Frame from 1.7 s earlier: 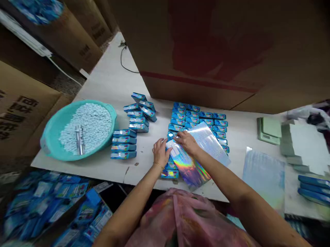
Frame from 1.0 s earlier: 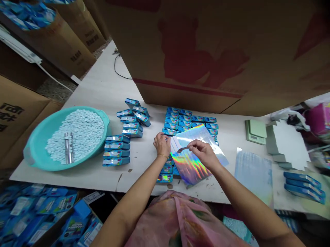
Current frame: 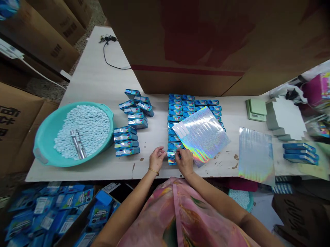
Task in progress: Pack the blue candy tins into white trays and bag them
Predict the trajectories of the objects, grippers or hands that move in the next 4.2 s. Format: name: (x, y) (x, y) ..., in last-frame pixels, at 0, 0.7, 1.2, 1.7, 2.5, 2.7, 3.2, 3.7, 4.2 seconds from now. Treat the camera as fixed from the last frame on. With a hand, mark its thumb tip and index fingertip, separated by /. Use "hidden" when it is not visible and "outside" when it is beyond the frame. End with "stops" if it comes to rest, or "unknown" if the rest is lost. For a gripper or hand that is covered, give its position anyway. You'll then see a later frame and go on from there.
holographic sticker strip: hidden hidden hidden (184, 136) (173, 146) (173, 146) hidden hidden hidden
left hand: (167, 152)/(164, 147) (183, 122)/(181, 120) (179, 122)/(181, 122) (175, 133)/(179, 133) (166, 147)/(164, 142) (163, 152)/(169, 146) (185, 124)/(183, 121) stops
right hand: (178, 153)/(177, 151) (193, 124)/(188, 120) (189, 127)/(186, 127) (192, 134)/(191, 137) (179, 146)/(178, 144) (180, 152)/(174, 146) (191, 120)/(187, 116) (195, 123)/(191, 120) (198, 127)/(196, 128)

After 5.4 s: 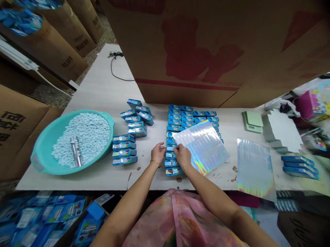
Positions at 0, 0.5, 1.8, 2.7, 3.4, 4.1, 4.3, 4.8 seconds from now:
holographic sticker sheet: (202, 147) (203, 146) (210, 146) (210, 146) (208, 149) (211, 149) stops
holographic sticker strip: hidden hidden (185, 141) (172, 141) hidden hidden hidden (172, 141)
holographic sticker strip: hidden hidden hidden hidden hidden (210, 127) (197, 131) (173, 134)
left hand: (166, 148)/(164, 144) (169, 142)/(170, 137) (182, 142)/(178, 139) (165, 141)/(164, 137) (200, 131)/(197, 126) (194, 124)/(195, 124) (191, 132)/(186, 129) (167, 135)/(164, 129)
right hand: (177, 148)/(177, 149) (190, 144)/(186, 141) (192, 138)/(191, 140) (179, 142)/(178, 139) (206, 126)/(203, 122) (214, 127)/(212, 129) (203, 130)/(201, 132) (179, 134)/(177, 136)

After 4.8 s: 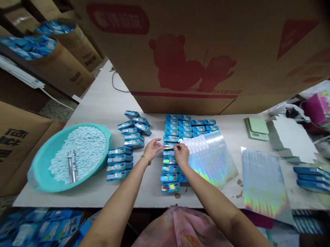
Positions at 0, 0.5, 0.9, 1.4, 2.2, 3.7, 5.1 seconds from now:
left hand: (163, 147)/(161, 140) (159, 145)/(159, 141) (194, 140)/(193, 136) (200, 140)/(198, 137) (165, 138)/(162, 135) (202, 140)/(200, 135) (163, 132)/(161, 128)
right hand: (175, 146)/(174, 147) (175, 149)/(171, 145) (210, 138)/(206, 134) (213, 140)/(210, 140) (176, 137)/(175, 139) (214, 139)/(211, 138) (175, 132)/(174, 131)

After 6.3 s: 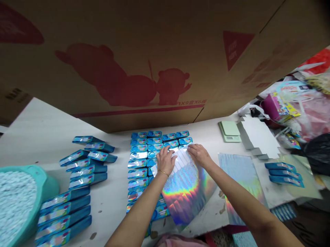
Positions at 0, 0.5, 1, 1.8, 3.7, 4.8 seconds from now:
holographic sticker sheet: (185, 185) (177, 165) (167, 172) (182, 190) (183, 183) (186, 186)
left hand: (175, 155)/(174, 153) (173, 158)/(174, 154) (154, 155)/(165, 155) (122, 162)/(121, 157) (173, 160)/(170, 155) (179, 156)/(176, 154)
right hand: (188, 152)/(184, 149) (190, 152)/(182, 152) (164, 160)/(168, 162) (133, 159)/(135, 162) unknown

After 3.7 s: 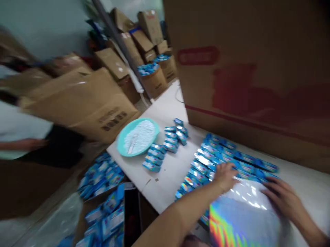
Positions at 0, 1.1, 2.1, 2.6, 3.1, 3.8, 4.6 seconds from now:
holographic sticker sheet: (246, 216) (247, 224) (244, 220) (244, 220) (244, 220) (244, 218) (243, 221)
holographic sticker strip: hidden hidden (245, 175) (204, 144) (205, 139) hidden hidden
left hand: (240, 182)/(238, 175) (251, 184)/(247, 179) (235, 171)/(234, 166) (199, 141)/(197, 138) (201, 137)/(201, 134) (246, 174)/(246, 169) (260, 184)/(257, 181)

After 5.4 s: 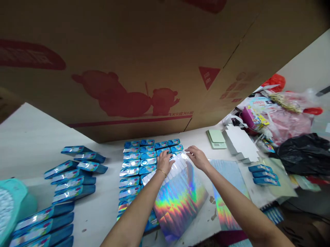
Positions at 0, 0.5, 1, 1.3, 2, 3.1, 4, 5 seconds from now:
holographic sticker sheet: (176, 196) (176, 197) (177, 191) (177, 191) (177, 191) (177, 191) (175, 195) (186, 189)
row of blue candy tins: (129, 183) (129, 183) (129, 183) (129, 183) (129, 183) (117, 200) (87, 201) (98, 205)
holographic sticker strip: hidden (181, 156) (169, 155) (141, 159) (128, 145) hidden hidden hidden
left hand: (174, 160)/(174, 156) (174, 161)/(174, 157) (159, 155)/(163, 154) (135, 160)/(134, 156) (123, 145)/(122, 142) (127, 192)/(120, 177) outside/(98, 231) (165, 192)/(151, 180)
right hand: (188, 153)/(184, 152) (186, 159)/(185, 159) (175, 151)/(175, 153) (148, 153)/(148, 154) (134, 143)/(134, 145) (101, 162)/(107, 149) (172, 188)/(172, 174) (200, 164)/(198, 158)

